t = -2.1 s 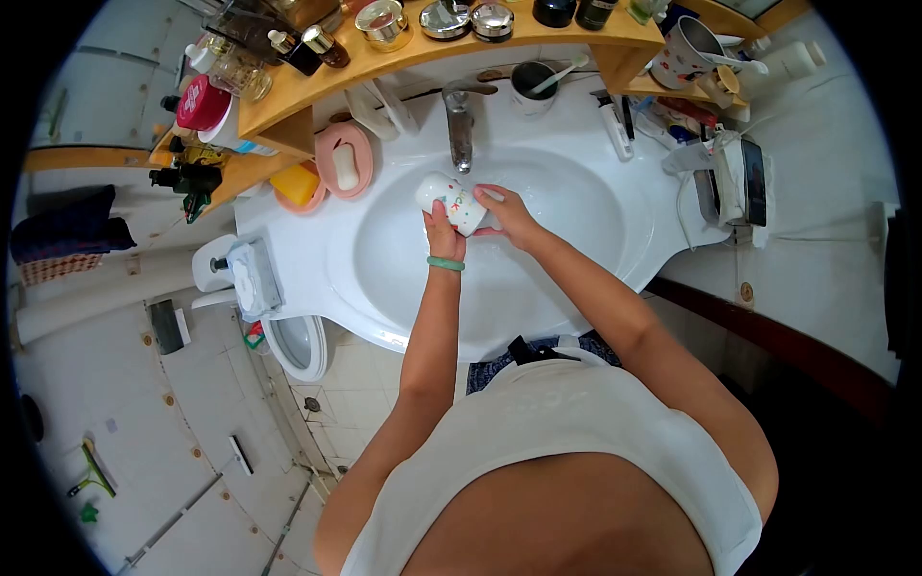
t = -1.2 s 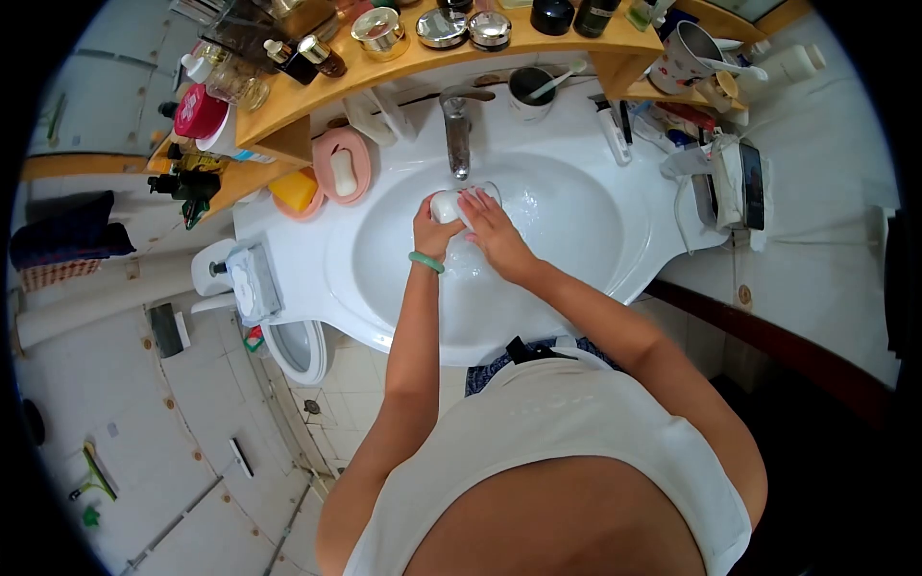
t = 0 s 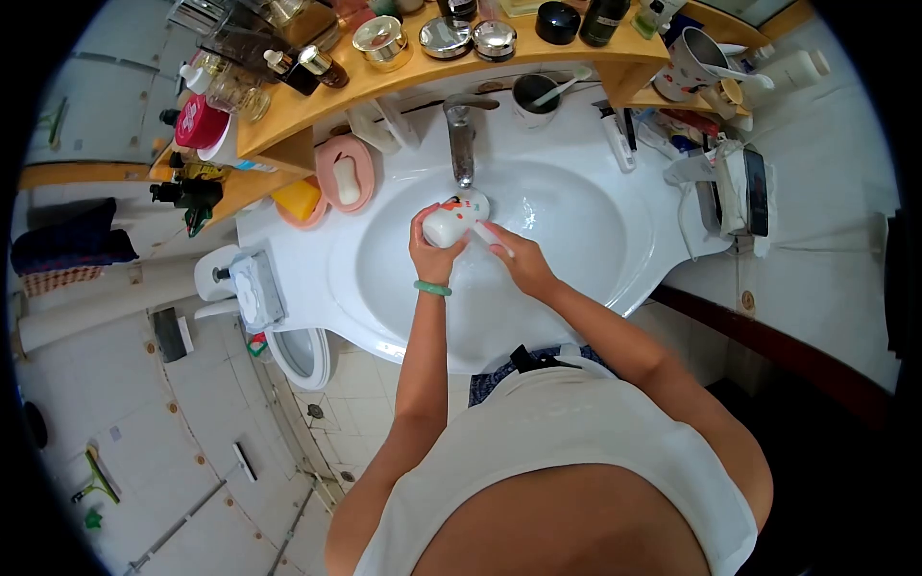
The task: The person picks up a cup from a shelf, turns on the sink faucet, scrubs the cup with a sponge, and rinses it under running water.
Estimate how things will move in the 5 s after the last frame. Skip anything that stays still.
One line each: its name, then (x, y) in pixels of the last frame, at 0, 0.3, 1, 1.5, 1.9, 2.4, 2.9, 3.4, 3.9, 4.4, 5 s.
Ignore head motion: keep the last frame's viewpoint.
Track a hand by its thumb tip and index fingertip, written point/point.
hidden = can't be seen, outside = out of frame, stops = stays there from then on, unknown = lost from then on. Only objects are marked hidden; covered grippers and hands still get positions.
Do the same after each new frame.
white patterned cup with orange cartoon figure: (451, 222) (459, 221) (448, 225) (440, 255) (438, 259) (453, 262) (455, 267) (520, 265) (518, 254) (519, 258) (542, 256)
white sponge: (491, 238) (503, 224) (500, 215) hidden hidden hidden hidden (546, 263) hidden hidden (531, 219)
white toothbrush: hidden hidden hidden hidden hidden hidden hidden (745, 64) (745, 64) (734, 65) (679, 215)
left hand: (469, 236)/(437, 207) (457, 248)/(467, 226) (439, 252)/(457, 244) (440, 281)/(447, 281) (444, 282)/(420, 269) (426, 277)/(467, 266) (434, 284)/(479, 269) (512, 287)/(523, 258) (529, 278)/(517, 256) (531, 282)/(521, 265) (554, 298)/(528, 251)
right hand: (494, 248)/(488, 224) (507, 227)/(503, 202) (508, 221)/(504, 189) (503, 152)/(493, 102) (537, 198)/(530, 175) (536, 242)/(550, 259) (530, 238)/(540, 263) (536, 276)/(524, 249) (739, 143)/(765, 129) (768, 73)/(768, 59) (758, 194)/(772, 182)

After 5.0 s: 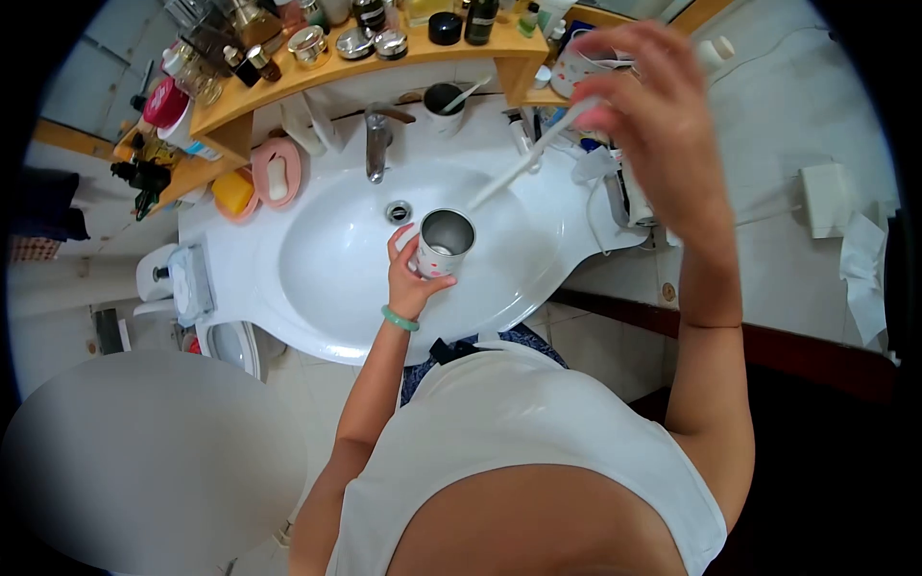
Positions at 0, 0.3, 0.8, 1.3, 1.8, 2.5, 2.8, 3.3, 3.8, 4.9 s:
white patterned cup with orange cartoon figure: (444, 242) (444, 253) (457, 241) (617, 165) (665, 72) (654, 65) stops
white patterned cup with steel interior: (444, 107) (444, 107) (444, 107) (444, 107) (444, 107) (444, 107) (444, 107) (444, 107) (444, 107) (473, 184)
white sponge: (432, 206) (430, 217) (434, 211) (435, 226) (427, 250) (428, 248) (425, 250) (432, 251) (477, 234) (509, 251)
white toothbrush: (530, 156) (466, 229) (475, 223) (648, 142) (692, 66) (690, 55) stops
light green toothbrush: (465, 95) (465, 95) (465, 95) (465, 95) (465, 95) (465, 95) (465, 95) (465, 95) (465, 95) (501, 184)
left hand: (455, 279)/(430, 236) (458, 285)/(427, 229) (472, 276)/(437, 219) (450, 257)/(432, 222) (431, 275)/(418, 242) (427, 276)/(418, 242) (426, 279)/(419, 243) (422, 280)/(422, 248) (468, 243)/(455, 202) (488, 202)/(480, 159)
right hand: (590, 114)/(597, 97) (492, 213)/(499, 195) (475, 280)/(486, 210) (596, 185)/(629, 147) (649, 72)/(677, 68) (617, 109)/(639, 100) (611, 97)/(633, 94) (602, 88)/(631, 84) (477, 230)/(478, 212) (510, 215)/(519, 185)

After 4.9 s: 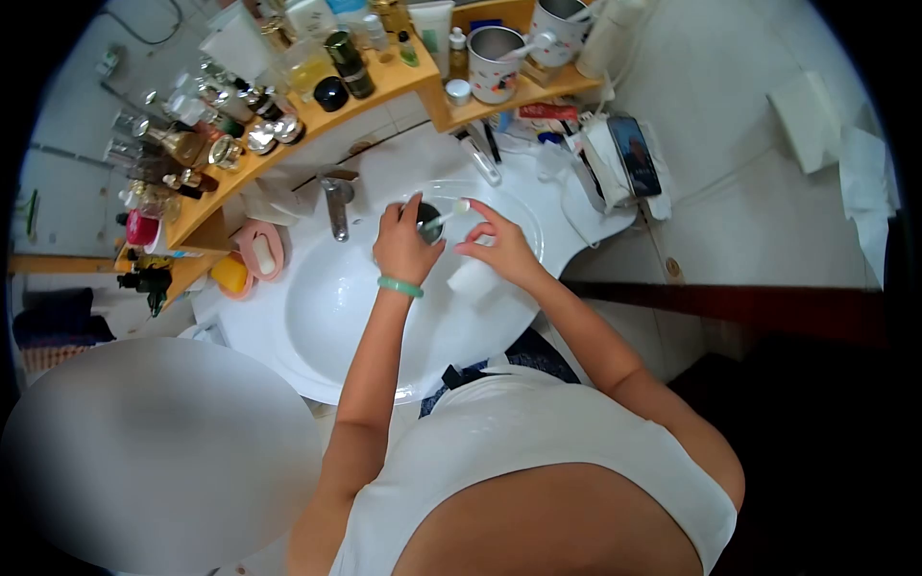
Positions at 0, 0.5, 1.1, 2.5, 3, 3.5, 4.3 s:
white patterned cup with steel interior: (421, 223) (436, 272) (425, 280) (385, 285) hidden hidden hidden
white sponge: (473, 279) (503, 286) (565, 281) (569, 299) (579, 279) stops
light green toothbrush: (445, 216) (484, 250) (563, 244) (537, 265) (553, 235) (537, 256) (560, 229)
left hand: (441, 236)/(420, 197) (449, 287)/(430, 247) (437, 295)/(415, 257) (404, 291)/(366, 274) unknown
right hand: (463, 244)/(468, 210) (504, 245)/(496, 244) (579, 263)/(576, 253) (573, 285)/(565, 279) (585, 265)/(579, 260) stops

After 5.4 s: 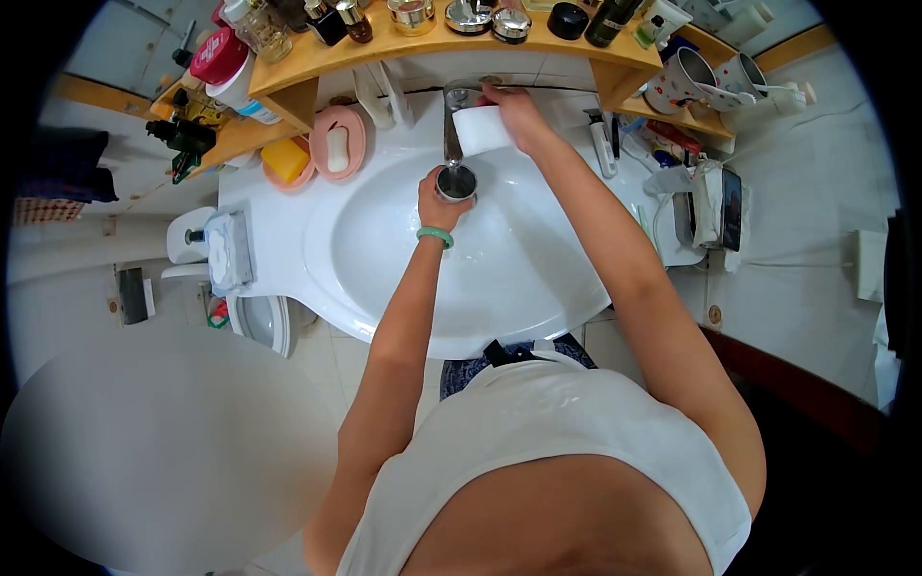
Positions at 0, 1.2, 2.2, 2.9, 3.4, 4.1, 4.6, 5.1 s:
white patterned cup with steel interior: (455, 184) (457, 185) (461, 243) (475, 249) (458, 241) (464, 242) (458, 249) (456, 250)
left hand: (471, 200)/(441, 168) (470, 205)/(445, 167) (466, 266)/(476, 224) (482, 274)/(486, 227) (436, 230)/(438, 216) (452, 224)/(449, 221) (443, 225)/(449, 226) (439, 224)/(451, 228)
right hand: (483, 84)/(477, 95) (486, 93)/(482, 109) (485, 261)/(468, 254) (482, 271)/(475, 262) (460, 273)/(454, 250) (461, 273)/(454, 250) (470, 277)/(454, 251) (476, 274)/(468, 264)

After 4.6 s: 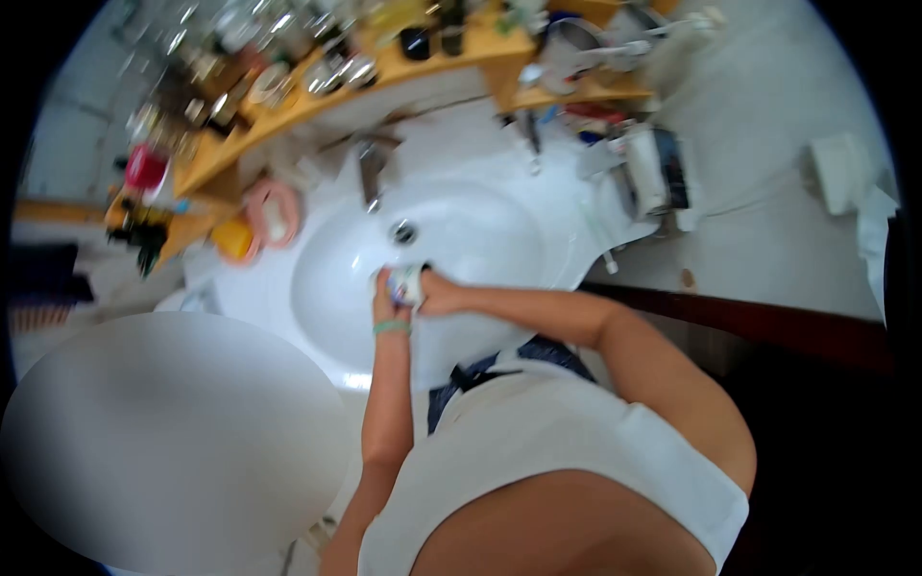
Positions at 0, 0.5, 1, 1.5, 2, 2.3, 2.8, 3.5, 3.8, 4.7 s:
white patterned cup with steel interior: (403, 285) (404, 286) (404, 282) (395, 273) (391, 277) (384, 276) (383, 273) (360, 275) (356, 279) (359, 289)
white sponge: hidden hidden hidden hidden (422, 293) (415, 277) (424, 274) (435, 271) (437, 272) (450, 273)
left hand: (383, 266)/(390, 266) (380, 265)/(395, 266) (377, 259)/(391, 260) (364, 264)/(375, 251) (370, 260)/(376, 261) (354, 264)/(363, 260) (362, 252)/(367, 257) (338, 254)/(330, 261) (320, 271)/(330, 268) (350, 280)/(366, 268)
right hand: (417, 309)/(397, 289) (424, 305)/(415, 297) (421, 311)/(407, 294) (401, 313)/(389, 284) (424, 304)/(406, 292) (401, 277)/(388, 268) (422, 286)/(398, 285) (441, 281)/(423, 258) (445, 275)/(431, 249) (443, 257)/(450, 275)

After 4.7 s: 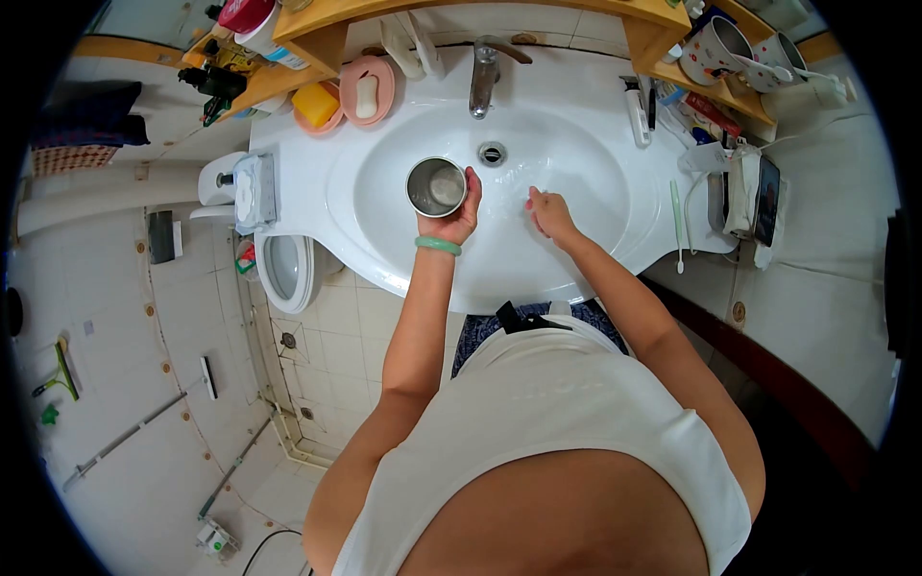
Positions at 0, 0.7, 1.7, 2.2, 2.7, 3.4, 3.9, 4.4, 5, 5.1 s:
white patterned cup with steel interior: (438, 189) (477, 152) (459, 157) (468, 152) (474, 169) (465, 158) (477, 161) (470, 155) (466, 156) (476, 158)
white sponge: (530, 207) (530, 83) (476, 152) (479, 161) (482, 170) (484, 158) (481, 136) (475, 134) (487, 164) (489, 147)
left hand: (431, 176)/(452, 170) (450, 156)/(476, 153) (456, 139)/(447, 144) (464, 136)/(452, 137) (454, 123)/(464, 144) (437, 125)/(463, 132) (442, 137)/(470, 146) (448, 127)/(470, 133) (437, 133)/(467, 133) (443, 137)/(472, 137)
right hand: (530, 189)/(529, 210) (519, 51)/(512, 70) (489, 161)/(474, 134) (489, 155)/(476, 132) (495, 178)/(476, 147) (491, 165)/(471, 134) (483, 148)/(472, 126) (484, 150)/(469, 121) (492, 173)/(476, 145) (493, 160)/(479, 132)

